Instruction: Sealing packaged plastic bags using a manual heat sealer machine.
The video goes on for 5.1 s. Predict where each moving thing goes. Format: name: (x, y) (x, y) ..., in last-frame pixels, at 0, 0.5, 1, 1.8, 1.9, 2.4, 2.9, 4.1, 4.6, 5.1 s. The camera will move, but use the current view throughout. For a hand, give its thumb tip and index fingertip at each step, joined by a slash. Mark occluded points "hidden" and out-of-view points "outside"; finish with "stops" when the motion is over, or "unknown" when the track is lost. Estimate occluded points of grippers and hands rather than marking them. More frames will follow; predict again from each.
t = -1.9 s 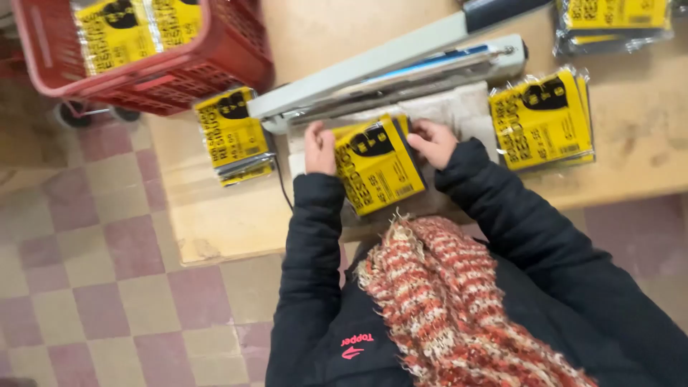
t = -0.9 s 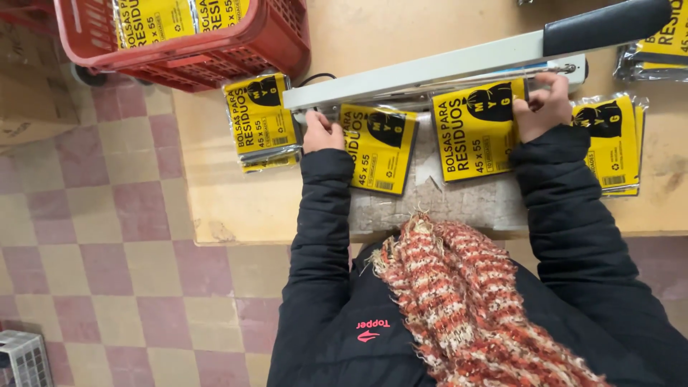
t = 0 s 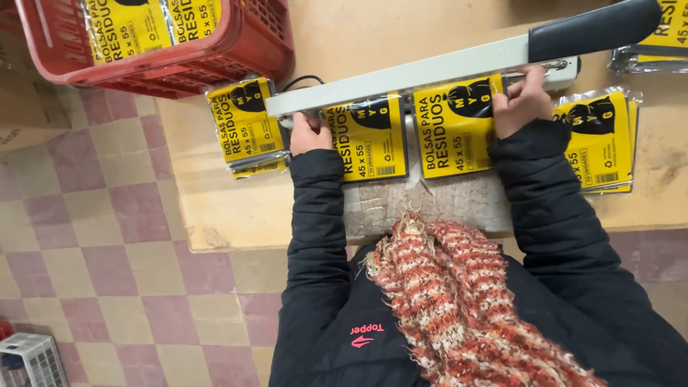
heat sealer lever arm with black handle: (464, 61) (464, 61) (447, 65) (418, 90) (416, 95) (415, 99) (416, 97) (301, 98) stops
yellow pack of garbage bags: (365, 138) (367, 135) (366, 146) (366, 146) (366, 146) (366, 146) (366, 146) (381, 139) (403, 153) (561, 130)
yellow pack of garbage bags: (460, 127) (457, 124) (453, 140) (453, 140) (453, 140) (453, 140) (453, 140) (454, 119) (456, 139) hidden
left hand: (323, 121)/(312, 122) (324, 123)/(316, 124) (378, 154)/(368, 151) (354, 166)/(347, 177) (292, 155)/(293, 165) (247, 147)/(243, 154) (265, 138)/(247, 144) (360, 137)/(349, 126) (364, 149)/(358, 145) (458, 191)/(448, 179)
right hand: (504, 94)/(521, 70) (505, 104)/(521, 75) (459, 45)/(493, 21) (466, 79)/(490, 68) (468, 78)/(493, 68) (477, 77)/(501, 66) (479, 71)/(502, 59) (478, 104)/(505, 93) (452, 130)/(459, 117) (584, 132)/(596, 109)

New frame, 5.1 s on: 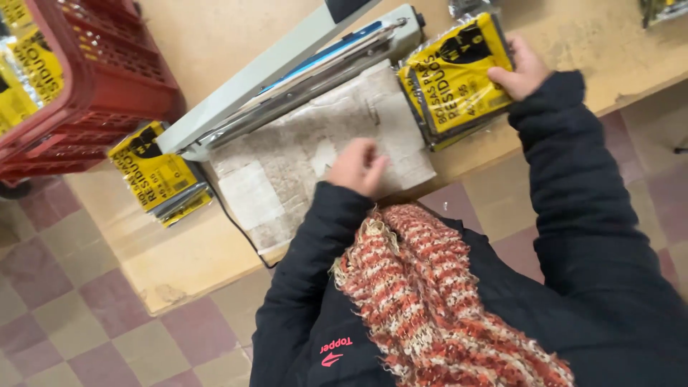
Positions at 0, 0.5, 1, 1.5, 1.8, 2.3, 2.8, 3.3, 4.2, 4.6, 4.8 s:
yellow pack of garbage bags: (460, 73) (423, 83) hidden hidden hidden hidden hidden hidden hidden hidden hidden
stack of yellow garbage bag packs: (451, 95) (430, 87) (357, 115) (365, 128) (442, 114) (458, 104) (461, 88) (458, 89) (456, 69) (504, 31) outside
left hand: (385, 159)/(374, 150) (442, 190)/(447, 177) (390, 177)/(369, 155) (367, 155)/(347, 142) (365, 152)/(379, 115) (352, 131)/(369, 96) (377, 146)/(376, 126) (387, 127)/(377, 107) (364, 115)/(366, 79) (397, 144)/(398, 95) (454, 129)/(431, 94)
right hand: (486, 69)/(489, 45) (428, 69)/(431, 30) (354, 113)/(361, 87) (393, 143)/(380, 113) (437, 134)/(427, 124) (452, 114)/(446, 99) (448, 134)/(453, 87) (455, 91)/(441, 102) (448, 122)/(449, 96) (445, 117)/(438, 98) (477, 94)/(475, 52)

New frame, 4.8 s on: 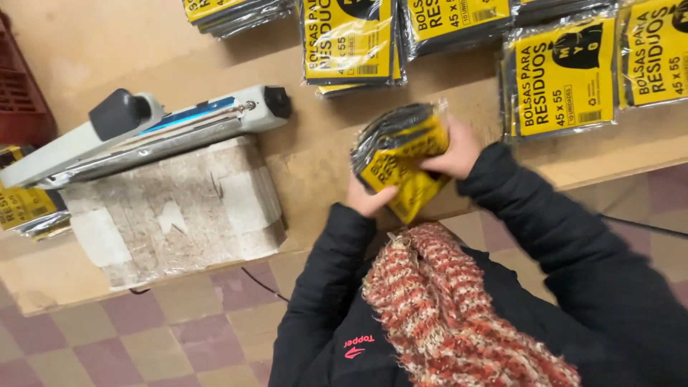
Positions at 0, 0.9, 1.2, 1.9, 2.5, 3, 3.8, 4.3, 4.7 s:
stack of yellow garbage bag packs: (403, 156) (499, 101) (490, 105) (362, 243) stops
yellow pack of garbage bags: (21, 193) (21, 193) (21, 193) (21, 193) (92, 184) (144, 176) (301, 244) (340, 195) (284, 181)
left hand: (393, 188)/(381, 147) (455, 131)/(461, 139) (454, 127)/(457, 134) (415, 186)/(412, 193) (133, 174)/(116, 191) (165, 173)/(158, 174) (271, 205)/(278, 194) (303, 173)/(304, 169) (249, 144)/(242, 138)
right hand: (419, 159)/(421, 119) (438, 102)/(444, 64) (430, 104)/(434, 66) (423, 141)/(425, 107) (322, 217)/(316, 215) (302, 213)/(297, 208) (349, 180)/(340, 182) (385, 129)/(372, 139) (385, 92)/(382, 98)

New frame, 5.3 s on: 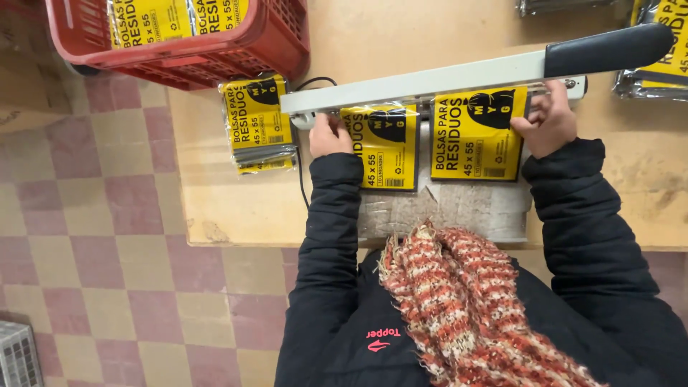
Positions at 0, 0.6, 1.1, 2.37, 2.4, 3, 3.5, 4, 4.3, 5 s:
heat sealer lever arm with black handle: (480, 73) (480, 73) (480, 73) (442, 91) (442, 87) (436, 93) (432, 92) (442, 92) (446, 93) (505, 74)
yellow pack of garbage bags: (378, 146) (376, 140) (377, 139) (387, 141) (387, 141) (387, 141) (387, 141) (387, 141) (387, 141) (392, 125)
yellow pack of garbage bags: (477, 133) (471, 134) (469, 137) (481, 140) (481, 140) (481, 140) (481, 140) (481, 140) (481, 140) (484, 100)
left hand: (339, 122)/(334, 121) (338, 115)/(333, 114) (339, 116)/(330, 121) (454, 187)/(459, 155) (456, 188)/(458, 157) (241, 136)/(235, 143) (248, 118)/(229, 127) (375, 150)/(344, 135) (386, 142)/(349, 128) (382, 127)/(354, 117)
right hand: (513, 119)/(536, 84) (505, 123)/(514, 89) (502, 131)/(511, 90) (489, 79)/(510, 57) (490, 79)/(511, 57) (492, 86)/(515, 71) (491, 81)/(513, 69) (492, 82)/(511, 70) (494, 79)/(512, 67) (505, 116)/(535, 105)

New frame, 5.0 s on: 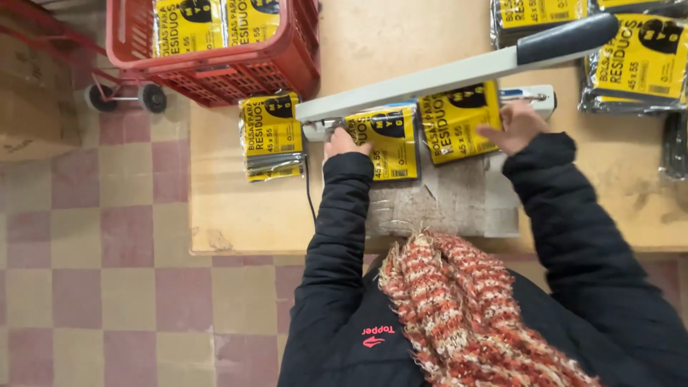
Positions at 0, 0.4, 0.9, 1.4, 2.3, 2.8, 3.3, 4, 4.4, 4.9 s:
yellow pack of garbage bags: (381, 142) (385, 146) (406, 140) (420, 142) (518, 165) (547, 174) (556, 169) stops
yellow pack of garbage bags: (271, 125) (271, 125) (271, 125) (271, 125) (271, 125) (271, 125) (277, 124) (333, 191) (394, 211) (412, 204)
left hand: (371, 143)/(346, 135) (361, 149)/(351, 151) (368, 139)/(361, 143) (391, 149)/(385, 143) (382, 230)/(372, 189) (367, 222)/(357, 189) (253, 151)/(251, 151) (310, 212)/(301, 193) (357, 192)/(362, 188) (373, 187)/(374, 183)
right hand: (478, 132)/(503, 123) (466, 123)/(487, 103) (436, 140)/(441, 128) (444, 146)/(458, 127) (542, 155)/(546, 156) (569, 161)/(565, 145) (582, 156)/(583, 147) (358, 178)/(354, 157) (425, 195)/(424, 185) (463, 170)/(452, 173)

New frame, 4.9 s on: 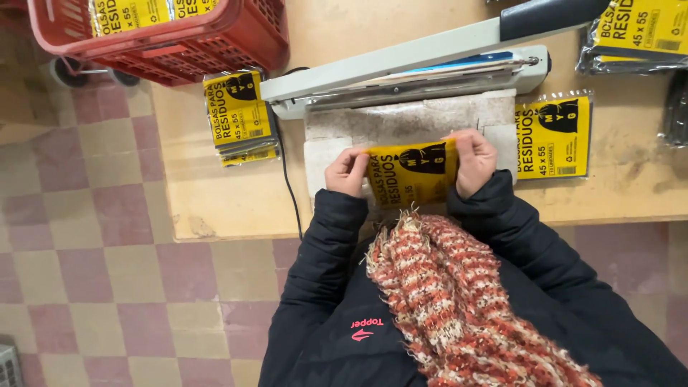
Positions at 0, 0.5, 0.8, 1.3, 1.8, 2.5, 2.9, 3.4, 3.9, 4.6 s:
heat sealer lever arm with black handle: (441, 46) (441, 46) (441, 46) (441, 46) (441, 46) (441, 46) (441, 46) (441, 46) (441, 50) (428, 71)
yellow pack of garbage bags: (409, 174) (394, 169) (365, 130) (363, 123) (364, 113) (370, 115) (369, 116) (369, 113) (371, 120) (371, 120)
yellow pack of garbage bags: hidden (439, 158) (448, 124) (456, 117) (453, 106) (460, 107) (456, 106) (457, 102) (459, 114) (459, 114)
left hand: (368, 157)/(369, 153) (351, 144)/(350, 143) (322, 102)/(320, 101) (322, 104)/(314, 108) (401, 126)/(379, 100) (406, 141)/(391, 83) (404, 134)/(388, 79) (419, 126)/(408, 70) (412, 165)/(394, 152) (241, 143)/(229, 152)
right hand: (462, 136)/(451, 140) (460, 123)/(455, 122) (497, 78)/(491, 79) (502, 70)/(510, 59) (437, 117)/(446, 85) (424, 118)/(434, 73) (424, 116)/(438, 72) (430, 114)/(448, 69) (453, 36)/(483, 18) (471, 60)/(491, 50)

